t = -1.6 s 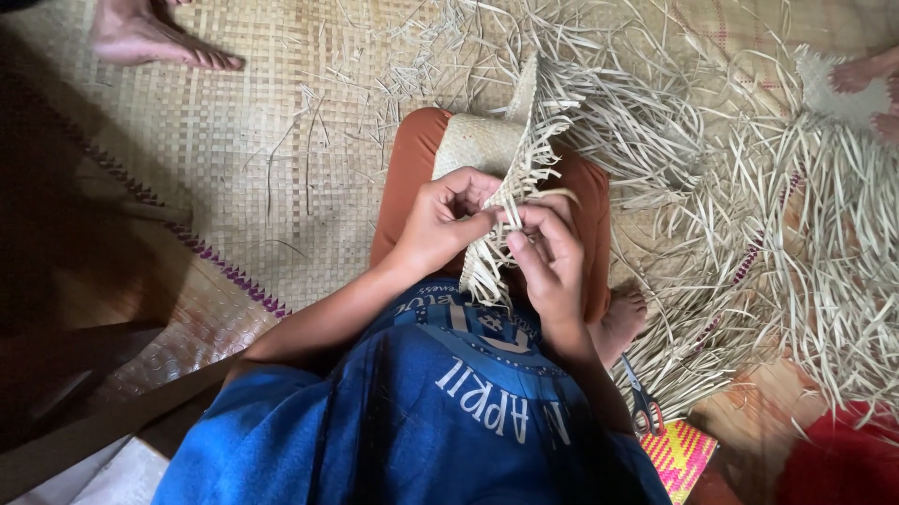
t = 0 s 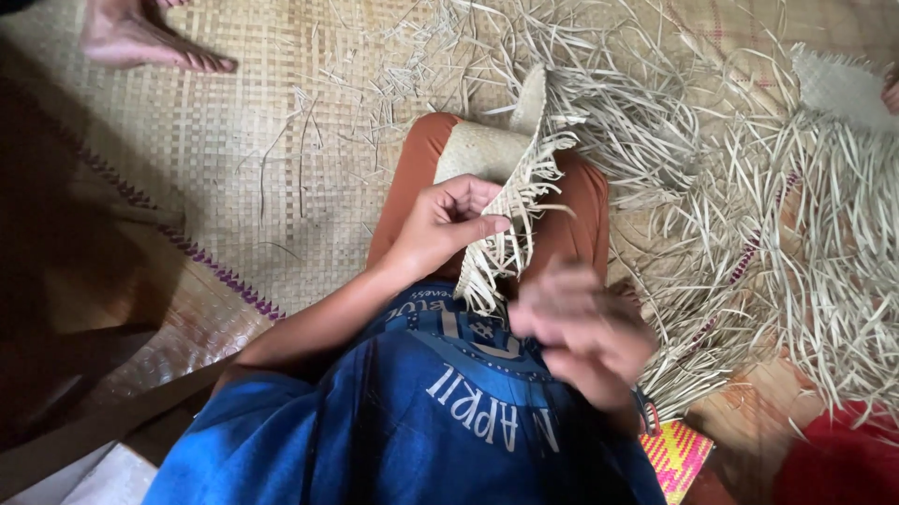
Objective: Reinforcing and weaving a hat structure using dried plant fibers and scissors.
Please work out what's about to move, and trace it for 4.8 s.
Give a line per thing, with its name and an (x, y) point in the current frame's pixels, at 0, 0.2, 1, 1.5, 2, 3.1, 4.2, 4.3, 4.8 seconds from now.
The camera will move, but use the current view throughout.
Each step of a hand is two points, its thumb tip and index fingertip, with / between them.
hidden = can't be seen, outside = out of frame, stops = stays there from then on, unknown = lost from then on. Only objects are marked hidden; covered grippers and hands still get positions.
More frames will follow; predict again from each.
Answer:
left hand: (509, 227)/(506, 204) (494, 223)/(489, 209) (485, 202)/(495, 202) (488, 207)/(497, 211) (496, 209)/(498, 212) (491, 221)/(492, 186) (488, 206)/(491, 208) stops
right hand: (545, 330)/(544, 306) (584, 486)/outside (503, 222)/(499, 210) (502, 228)/(494, 223) (486, 238)/(492, 243) (504, 221)/(498, 220) (494, 217)/(486, 216) (490, 216)/(483, 213) (487, 221)/(483, 214)

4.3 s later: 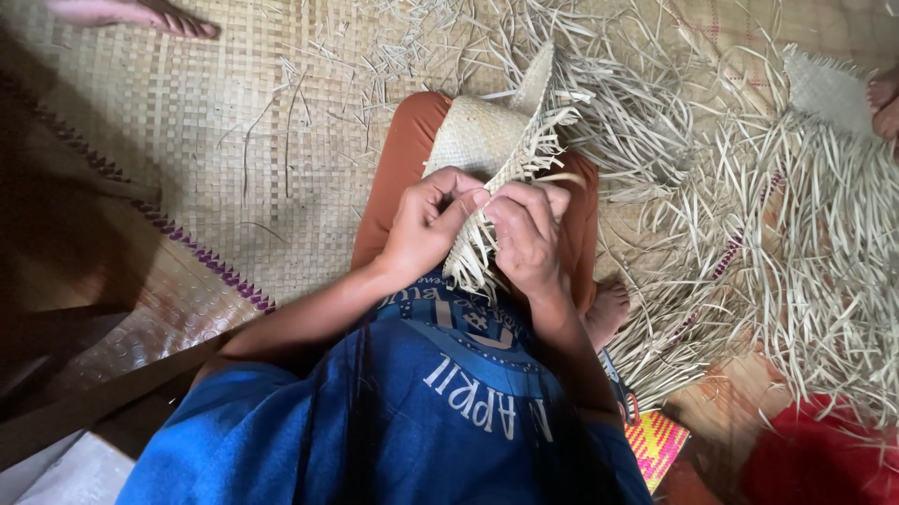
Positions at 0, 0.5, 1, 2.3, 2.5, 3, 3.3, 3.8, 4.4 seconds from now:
left hand: (486, 194)/(489, 196) (484, 194)/(487, 199) (484, 191)/(486, 195) (509, 210)/(483, 217) (513, 210)/(487, 220) (505, 210)/(478, 214) (505, 210)/(480, 215) (503, 216)/(489, 215) (504, 225)/(485, 207)
right hand: (492, 207)/(484, 203) (487, 212)/(483, 205) (487, 214)/(485, 204) (518, 190)/(528, 191) (526, 195)/(529, 194) (516, 185)/(521, 183) (511, 180)/(525, 174) (520, 178)/(529, 185) (516, 176)/(519, 178)

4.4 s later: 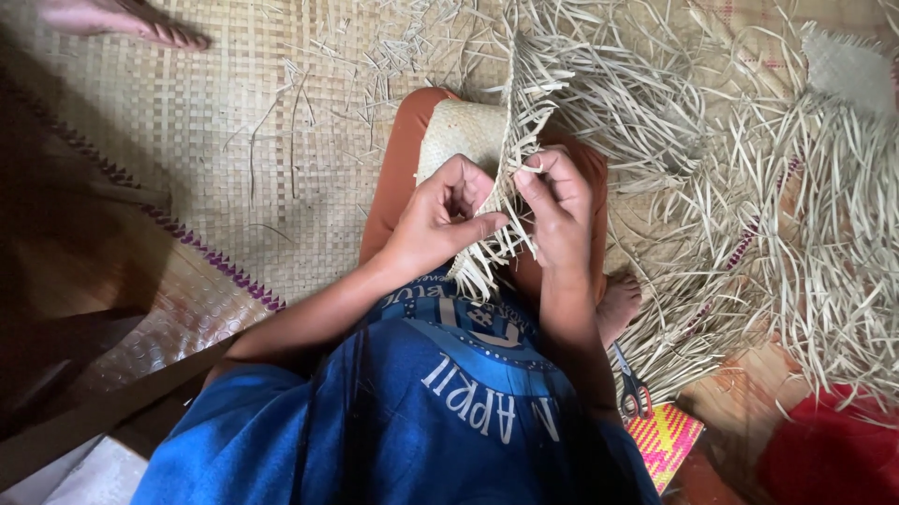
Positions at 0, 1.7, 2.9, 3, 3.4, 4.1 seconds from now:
woven straw hat: (494, 154) (524, 161) (544, 172) (545, 171) (548, 174) (537, 174)
left hand: (506, 221)/(487, 204) (584, 83)/(573, 100) (531, 205)/(533, 174) (529, 212)/(537, 182) (531, 212)/(537, 208) (520, 199)/(517, 207)
right hand: (518, 171)/(521, 173) (603, 284)/(616, 293) (532, 211)/(542, 202) (538, 212)/(548, 199) (529, 222)/(528, 218) (511, 217)/(518, 213)

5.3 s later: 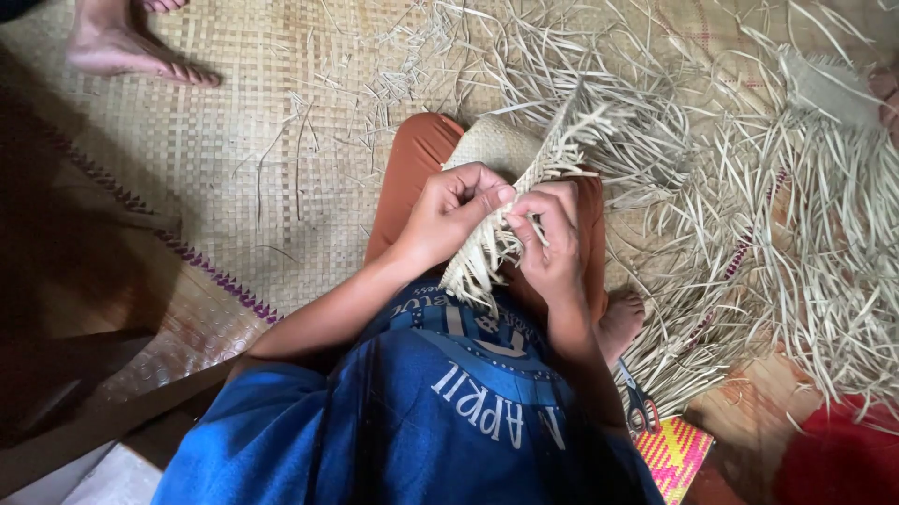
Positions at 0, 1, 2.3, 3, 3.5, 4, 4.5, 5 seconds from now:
woven straw hat: (517, 173) (505, 169) (520, 167) (536, 160) (545, 153) (519, 158) (484, 206) (492, 200)
left hand: (511, 195)/(509, 200) (500, 207)/(504, 176) (516, 192)/(517, 159) (534, 203)/(532, 169) (542, 193)/(540, 153) (518, 196)/(521, 170) (506, 215)/(507, 195) (500, 209)/(501, 196)
right hand: (508, 213)/(512, 211) (517, 202)/(522, 201) (545, 204)/(543, 200) (535, 206)/(551, 199) (547, 198)/(559, 200) (563, 186)/(566, 170) (502, 212)/(500, 212) (512, 214)/(510, 200)

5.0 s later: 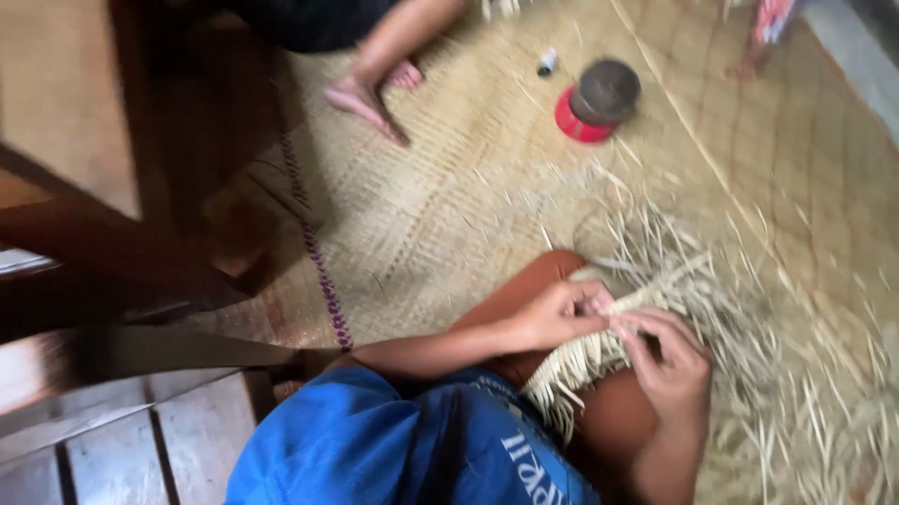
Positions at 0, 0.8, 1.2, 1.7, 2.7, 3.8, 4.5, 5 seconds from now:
woven straw hat: (607, 317) (635, 306) (638, 301) (642, 305) (636, 297) (642, 308) (633, 303) (641, 304)
left hand: (608, 328)/(612, 318) (629, 317)/(622, 317) (626, 311)/(620, 312) (622, 321)/(633, 307) (618, 323)/(630, 297) (621, 320)/(623, 322) (624, 326)/(621, 318) (662, 314)/(672, 302)
right hand: (622, 334)/(627, 322) (627, 328)/(621, 326) (619, 323)/(617, 329) (643, 323)/(641, 322) (626, 318)/(624, 318) (608, 334)/(613, 350) (668, 313)/(667, 308) (690, 327)/(691, 330)

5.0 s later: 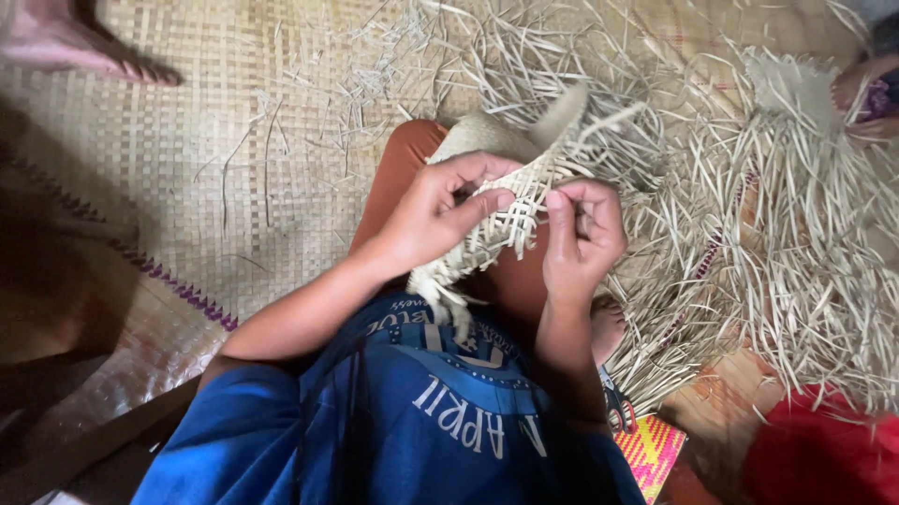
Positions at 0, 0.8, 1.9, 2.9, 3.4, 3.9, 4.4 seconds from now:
woven straw hat: (494, 189) (495, 209) (503, 195) (511, 200) (511, 196) (492, 182) (494, 189)
left hand: (517, 198)/(523, 177) (509, 188)/(516, 196) (524, 218)/(524, 209) (522, 225)/(516, 222) (525, 228)/(518, 222) (501, 204)/(500, 197) (506, 192)/(520, 179)
right hand: (555, 191)/(557, 193) (553, 202)/(560, 200) (574, 200)/(574, 209) (574, 196)/(572, 203) (551, 206)/(559, 214) (590, 190)/(592, 191) (505, 212)/(521, 205)

